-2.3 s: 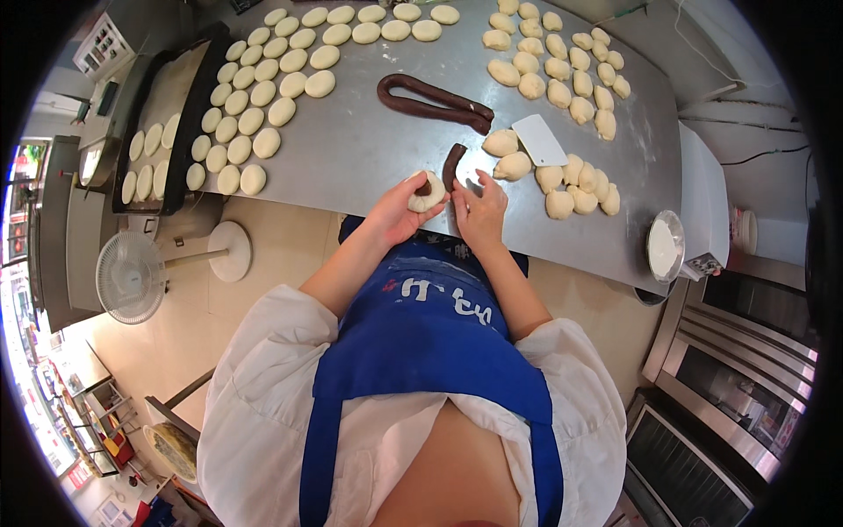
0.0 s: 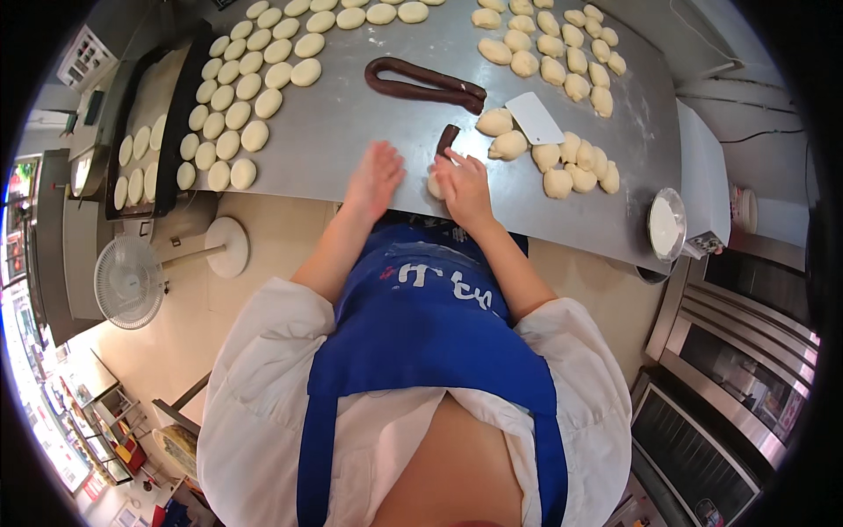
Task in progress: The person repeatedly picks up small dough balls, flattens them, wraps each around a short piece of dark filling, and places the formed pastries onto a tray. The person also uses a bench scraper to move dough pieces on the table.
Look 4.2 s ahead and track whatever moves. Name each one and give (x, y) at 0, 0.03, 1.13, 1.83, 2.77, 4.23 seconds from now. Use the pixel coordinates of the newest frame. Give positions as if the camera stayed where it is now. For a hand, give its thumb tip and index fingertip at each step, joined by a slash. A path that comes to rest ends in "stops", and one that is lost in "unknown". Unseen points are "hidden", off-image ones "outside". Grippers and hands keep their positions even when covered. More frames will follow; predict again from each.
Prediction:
filled white dough round: (436, 186) (436, 193) (652, 187) hidden (353, 152) (358, 166)
left hand: (379, 145)/(395, 146) (369, 145)/(382, 144) (442, 161)/(453, 166) (428, 135)/(450, 138) (375, 155)/(352, 127) (359, 163)/(347, 162)
right hand: (435, 178)/(432, 170) (437, 183)/(434, 175) (664, 186)/(661, 181) (427, 146)/(424, 132) (475, 175)/(480, 160) (476, 188)/(478, 187)

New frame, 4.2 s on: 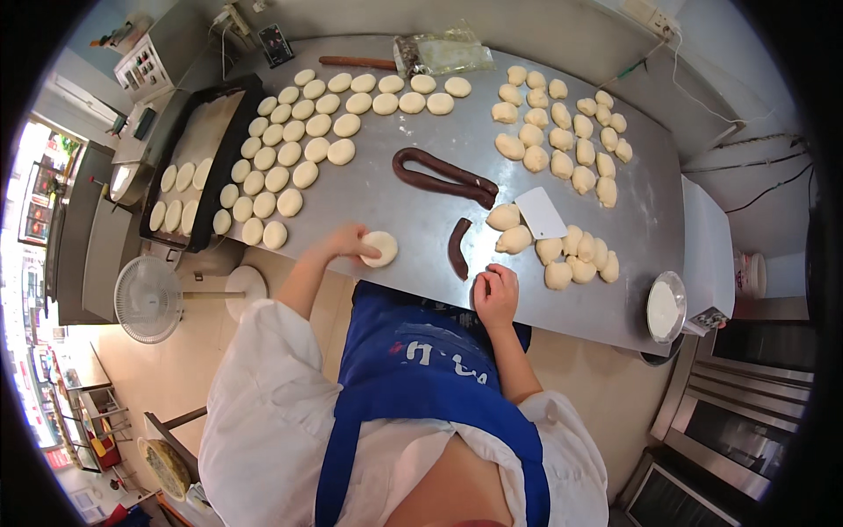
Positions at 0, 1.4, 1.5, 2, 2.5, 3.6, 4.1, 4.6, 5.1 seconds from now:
filled white dough round: (378, 249) (322, 181) (330, 180) stops
pale dough ball: (503, 217) (503, 217) (503, 217) (499, 219) (451, 246) (440, 250) (443, 266) (446, 280) (421, 279)
left hand: (380, 245)/(370, 242) (330, 185)/(322, 188) (330, 199)/(318, 195) (395, 259)/(395, 249) (442, 231)/(463, 229) (433, 231)/(465, 237) (452, 241)/(469, 244) (441, 240)/(465, 243) (418, 261)/(430, 262)
right hand: (482, 278)/(484, 277) (481, 278)/(484, 275) (487, 246)/(491, 232) (500, 230)/(508, 214) (461, 255)/(473, 233) (444, 249)/(442, 250) (457, 242)/(447, 229) (441, 242)/(442, 249) (456, 268)/(471, 257)

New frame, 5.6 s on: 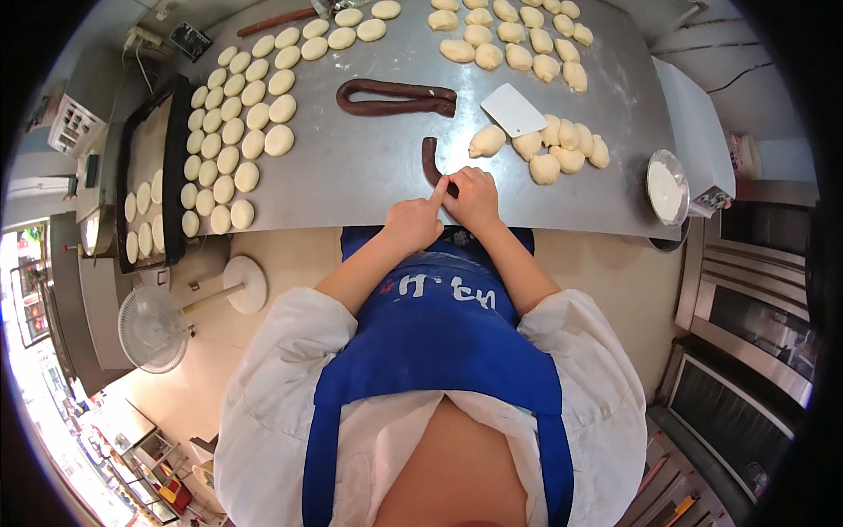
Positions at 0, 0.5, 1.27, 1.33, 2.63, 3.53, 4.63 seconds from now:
pale dough ball: (407, 201) (416, 195) (427, 186) (426, 188) (415, 185) (432, 180) (435, 170)
small piece of dark filling: (452, 190) (473, 177) hidden hidden hidden hidden hidden
left hand: (435, 223)/(443, 180) (424, 184)/(427, 171) (425, 173)/(440, 169) (421, 173)/(434, 169) (403, 169)/(424, 172) (437, 171)/(450, 160) (441, 158)/(448, 156)
right hand: (443, 190)/(452, 185) (477, 158)/(465, 176) (432, 188)/(435, 162) (435, 189)/(441, 163) (474, 136)/(463, 158) (436, 164)/(429, 147) (452, 165)/(447, 159)

